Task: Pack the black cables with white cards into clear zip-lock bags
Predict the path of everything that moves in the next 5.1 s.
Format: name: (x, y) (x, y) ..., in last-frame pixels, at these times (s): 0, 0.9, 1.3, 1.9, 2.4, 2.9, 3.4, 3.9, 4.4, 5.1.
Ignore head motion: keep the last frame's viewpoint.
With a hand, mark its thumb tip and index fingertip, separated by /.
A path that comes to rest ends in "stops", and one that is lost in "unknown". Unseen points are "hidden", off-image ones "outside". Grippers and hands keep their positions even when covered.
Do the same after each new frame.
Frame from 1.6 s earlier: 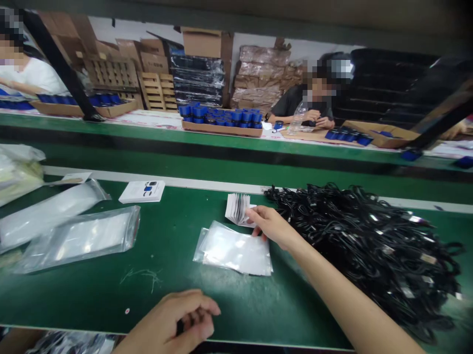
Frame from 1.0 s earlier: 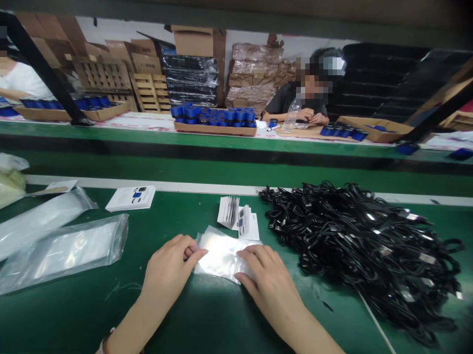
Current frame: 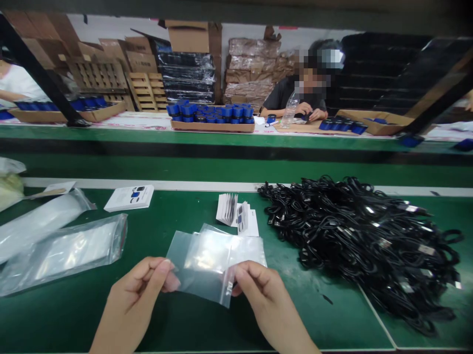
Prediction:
clear zip-lock bag: (201, 267) (190, 284) (195, 284) (192, 288) (180, 293) (173, 299) (173, 303) (178, 292) (185, 270) (169, 256)
white printed card: (242, 217) (242, 217) (242, 217) (242, 217) (242, 217) (242, 217) (242, 217) (242, 217) (245, 218) (190, 318)
left hand: (168, 260)/(170, 274) (181, 296)/(182, 280) (199, 304)/(208, 295) (201, 306)/(203, 325) (202, 308)/(201, 332) (192, 315)/(187, 341) (194, 319)/(186, 348) (187, 317)/(184, 345) (183, 294)/(182, 311) (160, 281)/(162, 298)
right hand: (231, 266)/(220, 285) (211, 296)/(206, 315) (205, 307)/(199, 323) (213, 318)/(205, 325) (215, 312)/(203, 321) (214, 319)/(210, 335) (206, 316)/(201, 333) (214, 303)/(212, 312) (247, 216)/(256, 196) (197, 322)/(199, 287)

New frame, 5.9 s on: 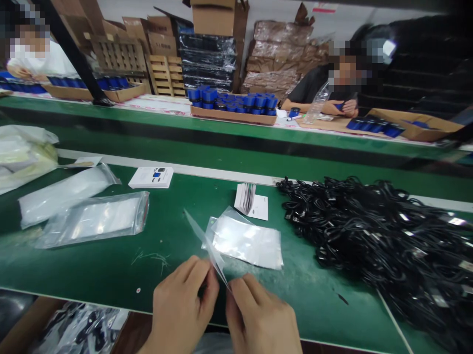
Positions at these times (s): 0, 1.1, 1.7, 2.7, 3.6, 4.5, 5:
clear zip-lock bag: (207, 248) (214, 268) (214, 264) (213, 266) (216, 256) (220, 256) (221, 255)
white printed card: (216, 265) (207, 264) (208, 260) (208, 261) (210, 248) (214, 244) (214, 246)
coiled black USB cable: hidden hidden hidden (264, 279) (250, 280) (235, 288) (234, 277)
right hand: (239, 289)/(230, 303) (241, 276)/(232, 268) (380, 251)/(383, 246) (270, 285)/(262, 278) (231, 277)/(236, 283) (238, 308)/(228, 259) (243, 279)/(242, 302)

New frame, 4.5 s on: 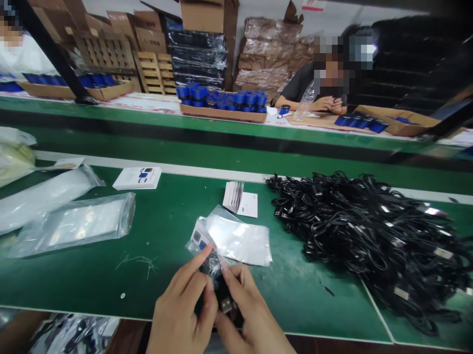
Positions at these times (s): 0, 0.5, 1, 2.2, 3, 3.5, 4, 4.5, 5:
clear zip-lock bag: (207, 256) (207, 255) (214, 263) (218, 267) (213, 264) (213, 279) (209, 307) (209, 296) (211, 299)
white printed card: (202, 244) (202, 246) (210, 251) (216, 261) (209, 255) (209, 273) hidden hidden hidden
coiled black USB cable: (221, 287) (220, 277) (219, 276) (217, 270) (213, 267) (207, 285) (201, 311) (206, 301) (209, 301)
left hand: (208, 283)/(214, 289) (202, 281)/(211, 286) (205, 290)/(214, 299) (210, 296)/(223, 306) (212, 298)/(225, 305) (218, 302)/(219, 288) (218, 317)/(214, 312) (209, 278)/(209, 289) (201, 276)/(205, 289)
right hand: (225, 307)/(214, 258) (228, 278)/(228, 301) (221, 290)/(225, 313) (239, 292)/(229, 284) (238, 276)/(232, 281) (228, 287)/(212, 287) (227, 300)/(228, 284) (230, 280)/(231, 296) (234, 282)/(233, 294)

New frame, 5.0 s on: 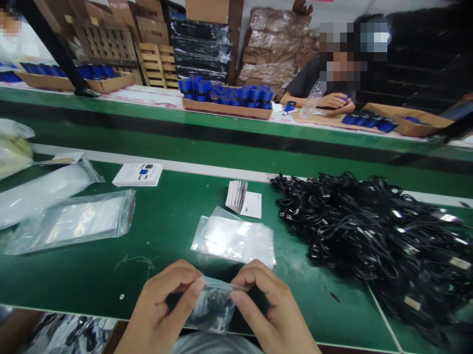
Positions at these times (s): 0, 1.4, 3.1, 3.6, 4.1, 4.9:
clear zip-lock bag: (213, 305) (224, 309) hidden hidden hidden hidden
coiled black USB cable: (211, 308) (223, 316) hidden hidden hidden hidden
clear zip-lock bag: hidden (236, 239) (187, 279) (189, 287) (195, 276) (196, 263)
left hand: (202, 280)/(207, 294) (222, 280)/(219, 302) unknown
right hand: (238, 288)/(236, 300) (232, 283)/(234, 305) (231, 299)/(216, 291) (232, 288)/(238, 256) (217, 294)/(237, 280) (221, 302)/(208, 281)

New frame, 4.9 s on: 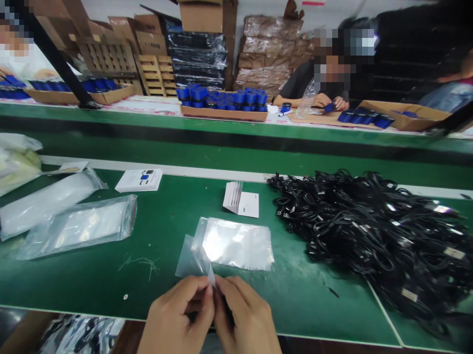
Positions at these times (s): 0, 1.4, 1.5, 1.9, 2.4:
clear zip-lock bag: (195, 262) (186, 265) (186, 264) (176, 243) (164, 234)
white printed card: hidden (242, 199) (244, 199) (237, 257) (191, 300)
left hand: (212, 290)/(214, 293) (194, 275)/(187, 299) (194, 275)/(187, 299) (178, 256)/(187, 267) (165, 251)/(174, 261)
right hand: (220, 299)/(207, 279) (236, 187)/(241, 201) (238, 189)/(241, 201) (245, 244)/(254, 266) (176, 353)/(200, 284)

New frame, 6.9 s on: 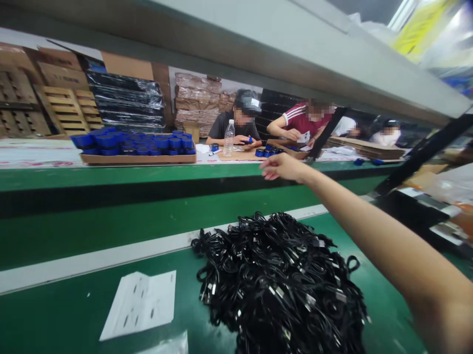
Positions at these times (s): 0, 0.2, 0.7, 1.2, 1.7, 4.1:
coiled black USB cable: hidden hidden hidden (271, 278) outside outside
right hand: (260, 172)/(258, 171) (242, 242)/(234, 244) (259, 258)/(260, 249) (256, 272)/(252, 273) outside outside

